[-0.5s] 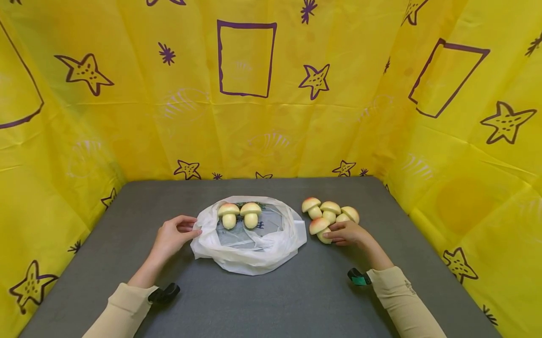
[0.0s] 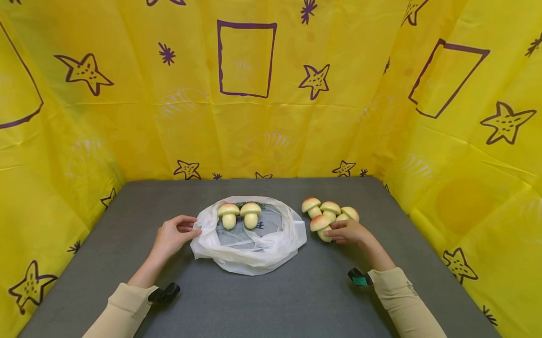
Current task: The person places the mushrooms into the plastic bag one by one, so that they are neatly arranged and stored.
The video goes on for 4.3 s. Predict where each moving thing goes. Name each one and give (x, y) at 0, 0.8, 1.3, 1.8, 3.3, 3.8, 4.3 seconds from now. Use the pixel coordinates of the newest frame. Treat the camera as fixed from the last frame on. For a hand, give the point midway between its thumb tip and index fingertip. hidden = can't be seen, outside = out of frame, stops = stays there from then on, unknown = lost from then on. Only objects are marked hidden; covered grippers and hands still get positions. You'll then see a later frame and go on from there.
cream mushroom with reddish cap: (321, 227) (321, 221) (316, 216) (310, 210) (276, 208) stops
right hand: (325, 233) (323, 228) (318, 223) (312, 219) (277, 215) (272, 214) (273, 218)

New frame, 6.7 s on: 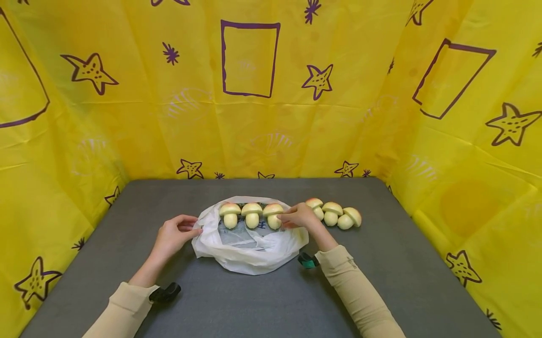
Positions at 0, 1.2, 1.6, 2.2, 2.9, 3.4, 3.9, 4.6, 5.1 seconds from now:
right hand: (277, 219) (311, 210) (326, 214) (337, 222) (346, 229) (349, 230) (351, 226) stops

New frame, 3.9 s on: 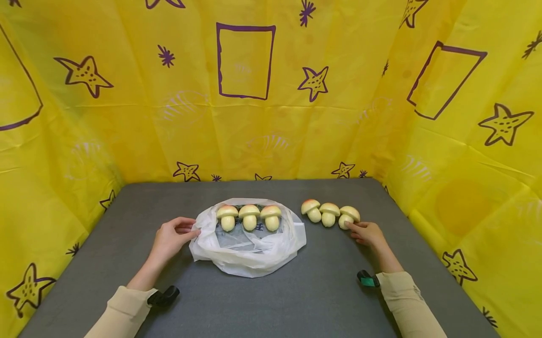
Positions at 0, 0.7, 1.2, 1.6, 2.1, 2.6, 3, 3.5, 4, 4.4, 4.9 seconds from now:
cream mushroom with pale cap: (348, 217) (349, 217) (350, 217) (352, 217) (353, 213) (348, 210) (341, 208) (329, 209) (312, 209) (298, 209) (281, 211)
right hand: (348, 226) (348, 225) (349, 224) (350, 224) (350, 220) (347, 218) (339, 217) (327, 218) (311, 219) (297, 220) (279, 220)

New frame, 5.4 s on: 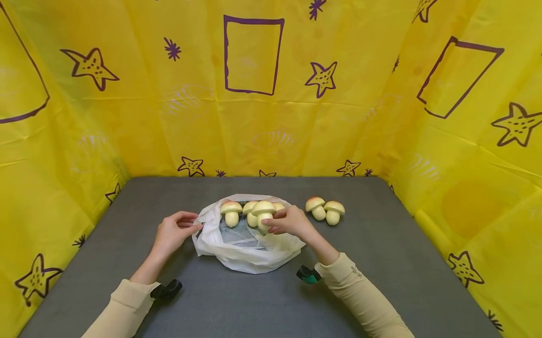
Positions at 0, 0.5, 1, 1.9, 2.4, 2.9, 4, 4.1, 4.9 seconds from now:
cream mushroom with pale cap: (264, 214) (249, 220) (238, 226) (232, 233) stops
right hand: (262, 225) (247, 231) (237, 239) (232, 248) (233, 248) (233, 248) (236, 243) (237, 241) (261, 220)

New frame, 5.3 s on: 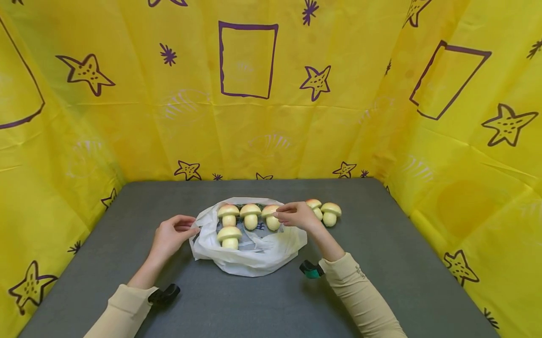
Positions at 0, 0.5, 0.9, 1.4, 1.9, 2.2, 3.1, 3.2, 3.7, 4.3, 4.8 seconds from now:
right hand: (273, 214) (291, 207) (304, 204) (320, 204) (330, 207) (334, 211) (335, 221) stops

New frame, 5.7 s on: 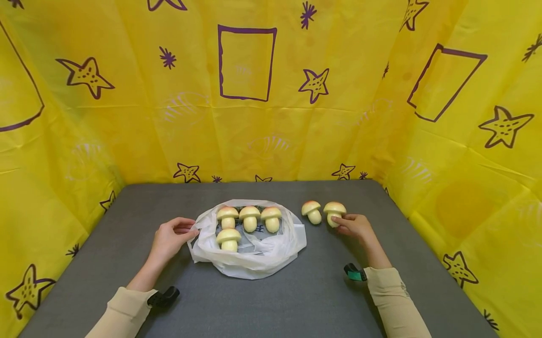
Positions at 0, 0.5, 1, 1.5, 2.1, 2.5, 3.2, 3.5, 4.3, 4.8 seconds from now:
cream mushroom with peach cap: (335, 213) (331, 211) (323, 212) (313, 213) (298, 214) (289, 216) (273, 220) (266, 225) (256, 233) (254, 237)
right hand: (334, 220) (330, 219) (322, 219) (313, 221) (297, 223) (288, 224) (272, 231) (265, 234) (254, 243) (252, 249)

